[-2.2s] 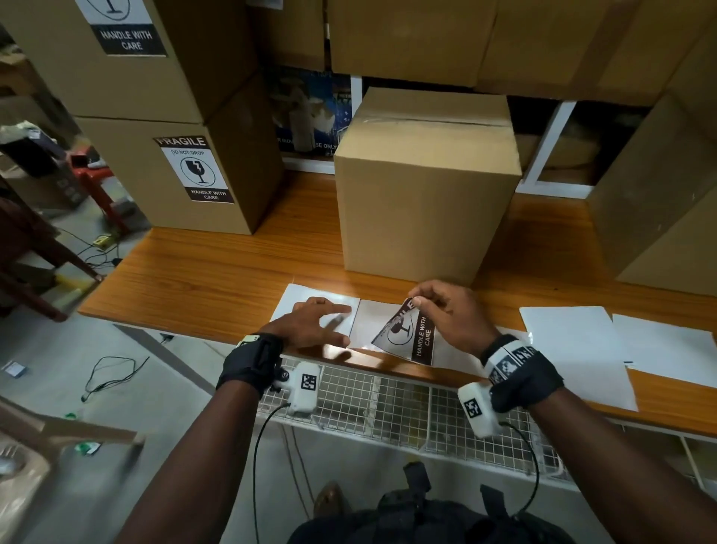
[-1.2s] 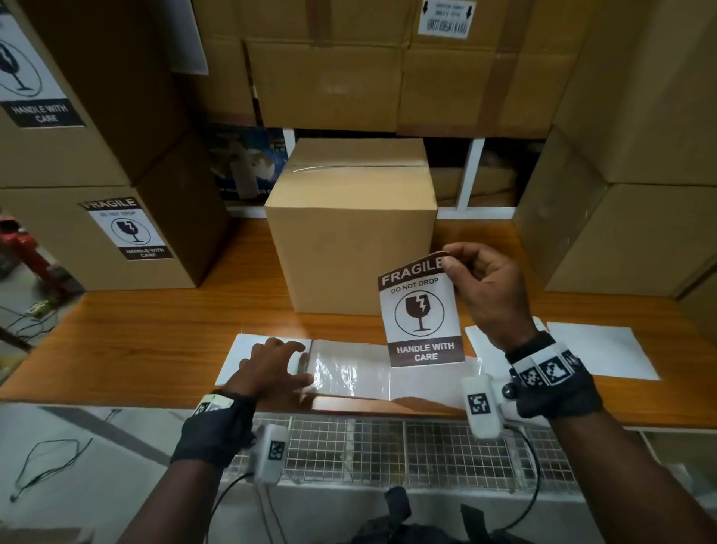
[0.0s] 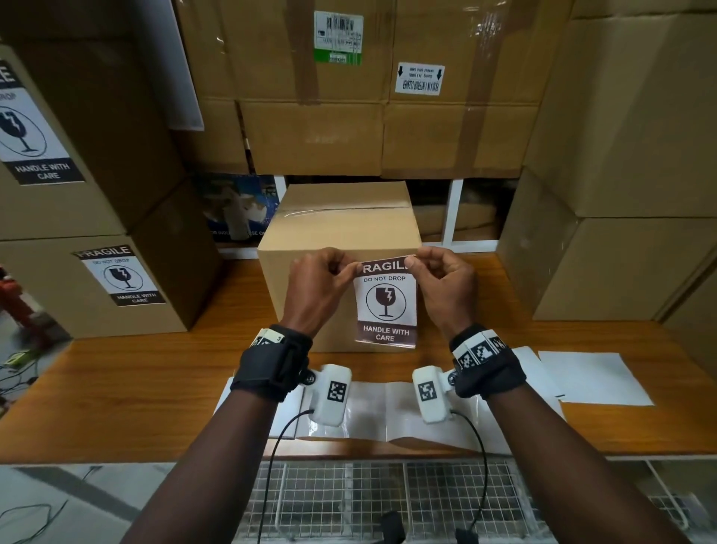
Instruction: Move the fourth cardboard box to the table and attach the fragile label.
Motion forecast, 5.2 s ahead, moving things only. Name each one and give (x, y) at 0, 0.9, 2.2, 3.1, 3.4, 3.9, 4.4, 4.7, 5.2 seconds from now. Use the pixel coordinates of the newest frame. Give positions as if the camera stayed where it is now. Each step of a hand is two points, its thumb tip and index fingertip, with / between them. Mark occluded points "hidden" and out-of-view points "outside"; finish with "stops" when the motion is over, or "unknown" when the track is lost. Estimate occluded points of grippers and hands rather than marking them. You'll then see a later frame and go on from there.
left hand: (361, 264)/(357, 262) (361, 260)/(349, 266) (360, 257)/(349, 263) (362, 251)/(344, 239) (381, 258)/(352, 244) (362, 259)/(347, 239) (363, 253)/(349, 245) (380, 261)/(348, 248) (355, 251)/(350, 244)
right hand: (413, 259)/(418, 255) (409, 257)/(414, 261) (409, 256)/(417, 259) (409, 261)/(416, 238) (402, 292)/(416, 240) (399, 297)/(416, 240) (370, 294)/(410, 244) (379, 298)/(410, 242) (381, 296)/(413, 243)

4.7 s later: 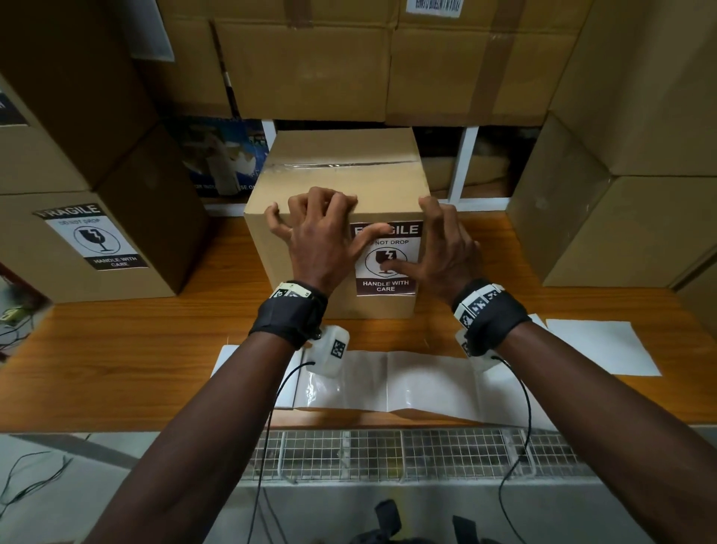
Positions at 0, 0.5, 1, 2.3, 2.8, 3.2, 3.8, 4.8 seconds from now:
taped cardboard box: (342, 220) (342, 220) (342, 220) (342, 220) (342, 220) (342, 220) (342, 220) (273, 209)
fragile label: (387, 258) (389, 262) (387, 260) (384, 254) (384, 254) (384, 254) (384, 254) (344, 248)
left hand: (386, 226)/(348, 210) (358, 214)/(351, 205) (384, 277)/(343, 203) (379, 270)/(335, 198) (359, 226)/(348, 196) (347, 212)/(350, 199) (296, 222)/(279, 192) (208, 259)/(189, 212)
right hand: (382, 266)/(420, 204) (386, 264)/(423, 205) (405, 242)/(454, 187) (392, 294)/(425, 243) (398, 260)/(426, 233) (380, 218)/(422, 187) (430, 223)/(441, 192) (342, 267)/(373, 211)

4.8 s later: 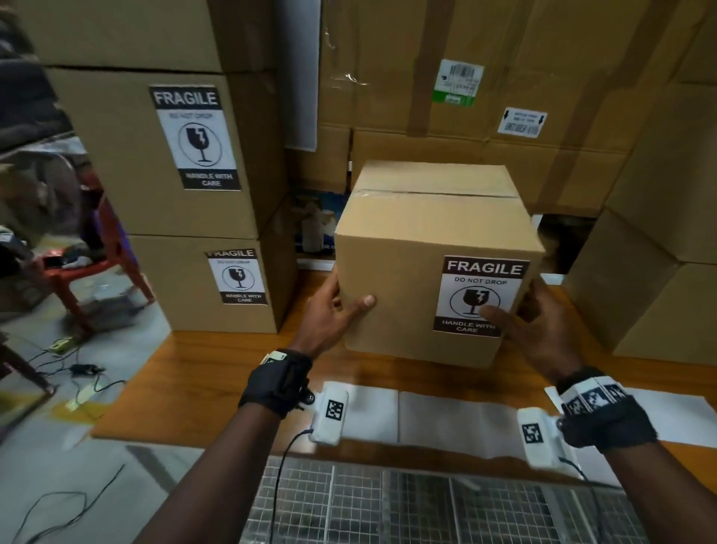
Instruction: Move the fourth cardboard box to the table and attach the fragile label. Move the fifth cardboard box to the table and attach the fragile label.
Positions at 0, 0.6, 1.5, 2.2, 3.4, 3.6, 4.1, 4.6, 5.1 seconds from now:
taped cardboard box: (435, 262) (259, 341) (138, 348) (149, 343) (260, 330) stops
fragile label: (478, 297) (323, 374) (169, 389) (164, 388) hidden hidden hidden hidden hidden
left hand: (371, 296)/(354, 260) (154, 401)/(146, 351) (51, 396)/(61, 359) (51, 391)/(64, 352) outside outside outside outside outside
right hand: (487, 310)/(504, 271) (352, 396)/(370, 319) (187, 398)/(205, 364) (190, 394)/(214, 360) outside outside outside outside outside

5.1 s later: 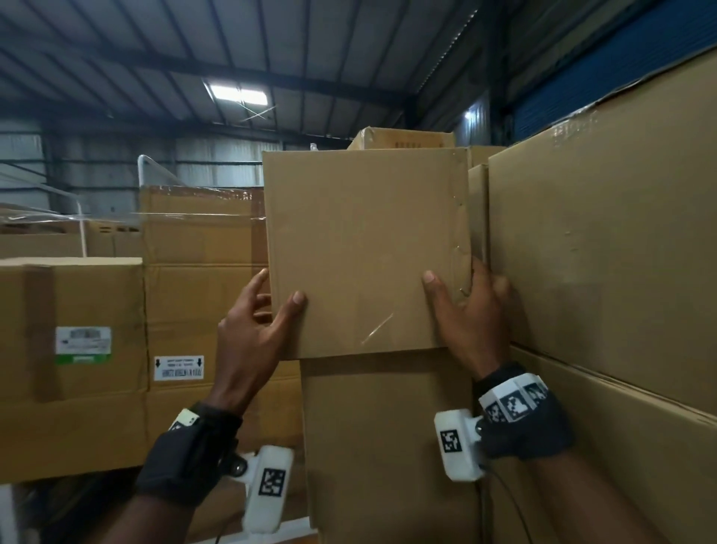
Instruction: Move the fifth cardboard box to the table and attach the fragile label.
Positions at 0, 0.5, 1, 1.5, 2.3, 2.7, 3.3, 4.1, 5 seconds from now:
plain cardboard box: (367, 252) (324, 244) (68, 264) outside outside outside stops
left hand: (297, 299)/(265, 265) (246, 280)/(223, 240) outside outside outside outside outside outside outside
right hand: (427, 273)/(465, 256) (404, 262)/(449, 238) (199, 323)/(282, 257) outside outside outside outside outside outside

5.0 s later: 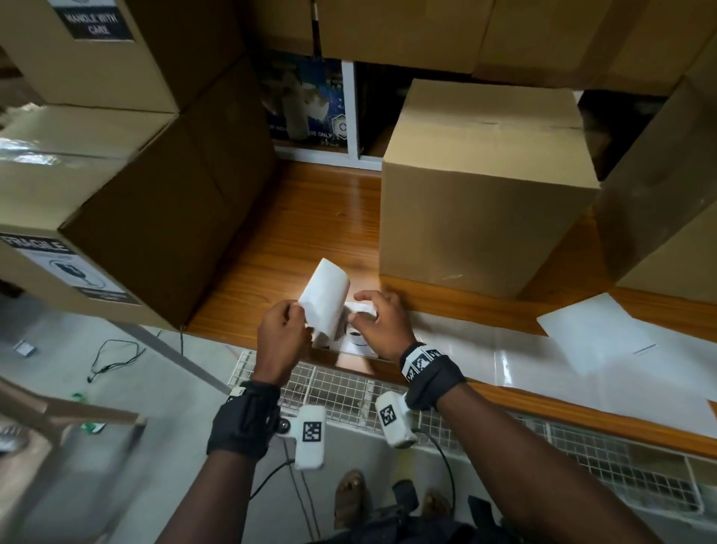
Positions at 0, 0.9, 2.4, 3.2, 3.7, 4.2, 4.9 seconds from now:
white label backing strip: (499, 354) (464, 349) (472, 347) (473, 346) stops
left hand: (298, 306)/(307, 310) (241, 310)/(233, 313) (328, 326)/(329, 308) (333, 326)/(333, 309) stops
right hand: (350, 314)/(353, 298) (327, 326)/(339, 297) (350, 315)/(346, 296) (347, 328)/(347, 299) (347, 323)/(347, 297) (349, 315)/(348, 297) (345, 300)/(343, 298)

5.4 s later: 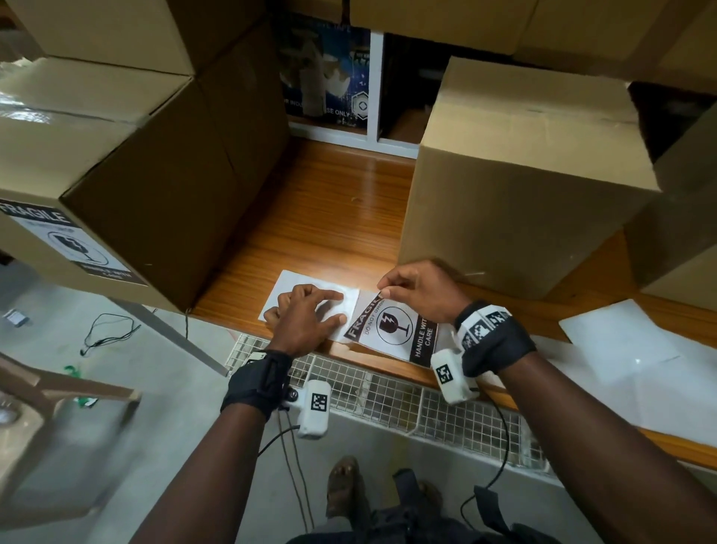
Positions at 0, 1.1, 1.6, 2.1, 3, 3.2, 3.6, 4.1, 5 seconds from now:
fragile label: (394, 329) (559, 323) (578, 292) (571, 256) (559, 242) stops
left hand: (343, 315)/(342, 298) (474, 291)/(453, 268) (559, 238)/(546, 245) (555, 197)/(555, 189) (553, 179)/(536, 187) (554, 178)/(541, 187) (551, 179)/(532, 187) (552, 178)/(531, 188) (542, 169)/(536, 151)
right hand: (383, 292)/(378, 289) (634, 282)/(634, 273) (652, 249)/(651, 241) (642, 208)/(642, 206) (615, 192)/(623, 203) (614, 192)/(622, 203) (613, 194)/(619, 204) (613, 193)/(621, 204) (561, 185)/(639, 162)

